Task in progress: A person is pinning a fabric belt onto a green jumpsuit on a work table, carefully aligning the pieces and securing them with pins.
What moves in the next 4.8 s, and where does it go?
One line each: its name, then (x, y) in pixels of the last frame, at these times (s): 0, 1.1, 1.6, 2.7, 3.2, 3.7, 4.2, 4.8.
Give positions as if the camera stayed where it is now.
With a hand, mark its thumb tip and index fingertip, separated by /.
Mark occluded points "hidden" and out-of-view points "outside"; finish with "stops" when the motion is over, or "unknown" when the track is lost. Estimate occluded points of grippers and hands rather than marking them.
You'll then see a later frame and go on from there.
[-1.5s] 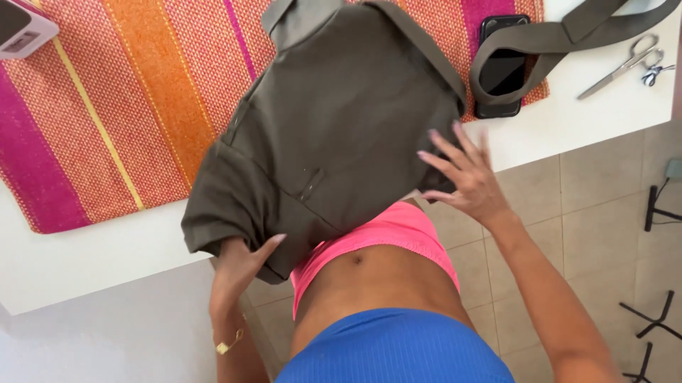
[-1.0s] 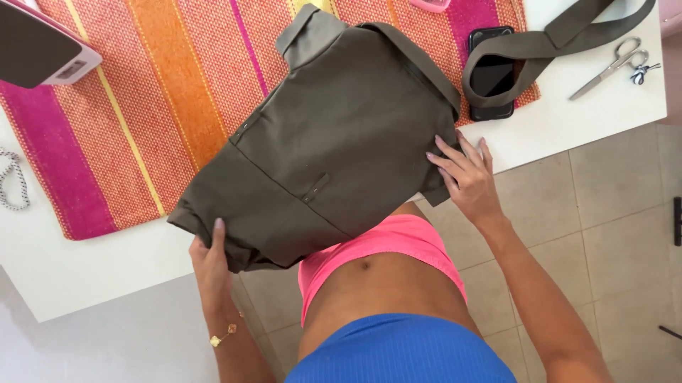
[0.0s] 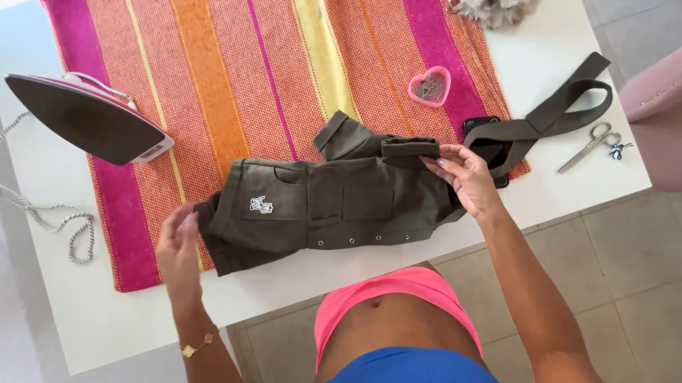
olive green child's jumpsuit: (336, 207) (320, 216) (331, 217) (301, 207) (319, 212) (318, 214) (318, 208) (320, 132)
left hand: (193, 216)/(186, 204) (159, 318)/(156, 308) (204, 201)/(191, 196) (109, 309)/(87, 283) (221, 300)/(227, 296) (200, 265)/(196, 258) (283, 159)/(272, 154) (258, 193)/(246, 177)
right hand: (439, 161)/(438, 147) (504, 290)/(484, 294) (426, 149)/(436, 137) (634, 140)/(615, 144) (435, 216)/(434, 205) (414, 202)/(426, 184) (426, 207)/(435, 206) (376, 62)/(378, 31)

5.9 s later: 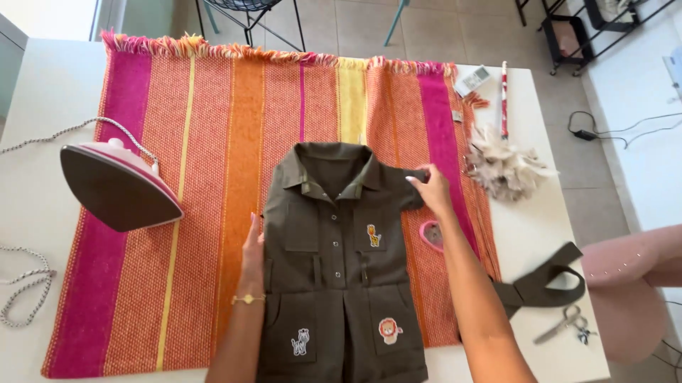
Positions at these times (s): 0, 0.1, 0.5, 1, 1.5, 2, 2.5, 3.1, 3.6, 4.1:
left hand: (253, 220)/(277, 215) (261, 232)/(262, 215) (260, 207)/(240, 189) (308, 202)/(300, 185) (313, 211)/(314, 192) (318, 212)/(311, 185) (315, 185)/(316, 190) (309, 190)/(314, 195) (318, 218)/(322, 202) (396, 271)/(419, 265)
right hand: (406, 179)/(419, 167) (412, 176)/(420, 168) (403, 176)/(411, 170) (403, 185)/(408, 184) (375, 194)/(380, 195) (320, 199)/(325, 197) (326, 180)/(329, 181) (338, 183)/(343, 184) (492, 370)/(492, 380) (447, 270)/(453, 258)

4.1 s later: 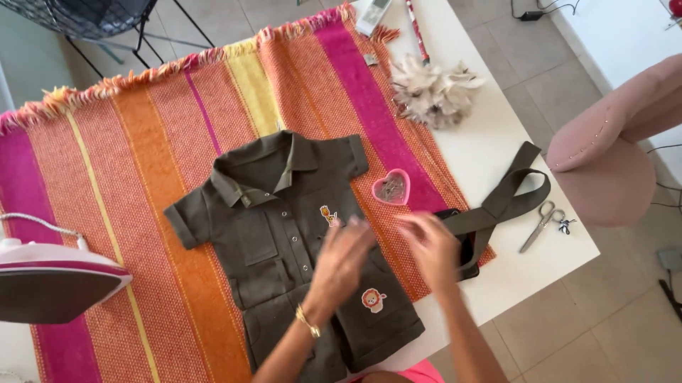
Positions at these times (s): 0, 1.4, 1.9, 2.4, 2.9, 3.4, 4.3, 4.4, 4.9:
olive green child's jumpsuit: (303, 257) (303, 257) (303, 257) (303, 257) (303, 257) (303, 257) (296, 258) (297, 257) (289, 261)
left hand: (351, 251)/(370, 236) (314, 370)/(318, 353) outside outside/(275, 376) outside (249, 273)/(243, 276) (227, 259)/(227, 260) (228, 258)/(232, 260) (214, 272)/(210, 260)
right hand: (401, 230)/(402, 215) (454, 228)/(436, 240) (406, 325)/(401, 323) (320, 361)/(324, 351) (336, 332)/(335, 328) (256, 365)/(237, 334) outside/(214, 362) outside/(212, 362) outside/(236, 378)

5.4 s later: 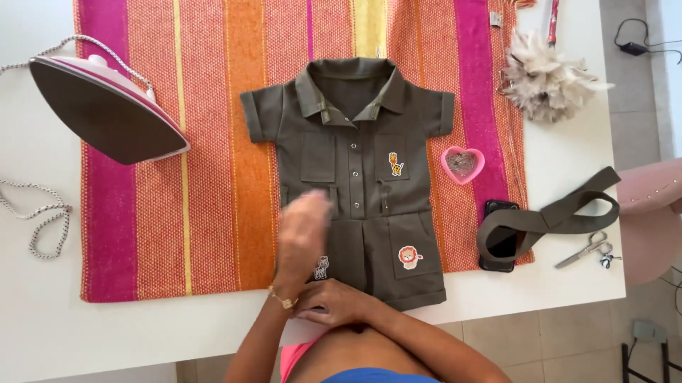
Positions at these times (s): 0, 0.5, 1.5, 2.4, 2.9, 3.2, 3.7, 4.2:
left hand: (325, 218)/(326, 202) (294, 205)/(270, 183) (310, 226)/(300, 221) (300, 225)/(292, 225) (284, 213)/(268, 197) (288, 195)/(278, 188) (266, 185)/(268, 185) (289, 186)/(284, 199)
right hand: (299, 317)/(291, 318) (334, 275)/(324, 280) (291, 179)/(292, 180) (278, 173)/(281, 177) (281, 161)/(267, 158) (346, 168)/(335, 164) (457, 193)/(452, 184) (447, 214)/(444, 203)

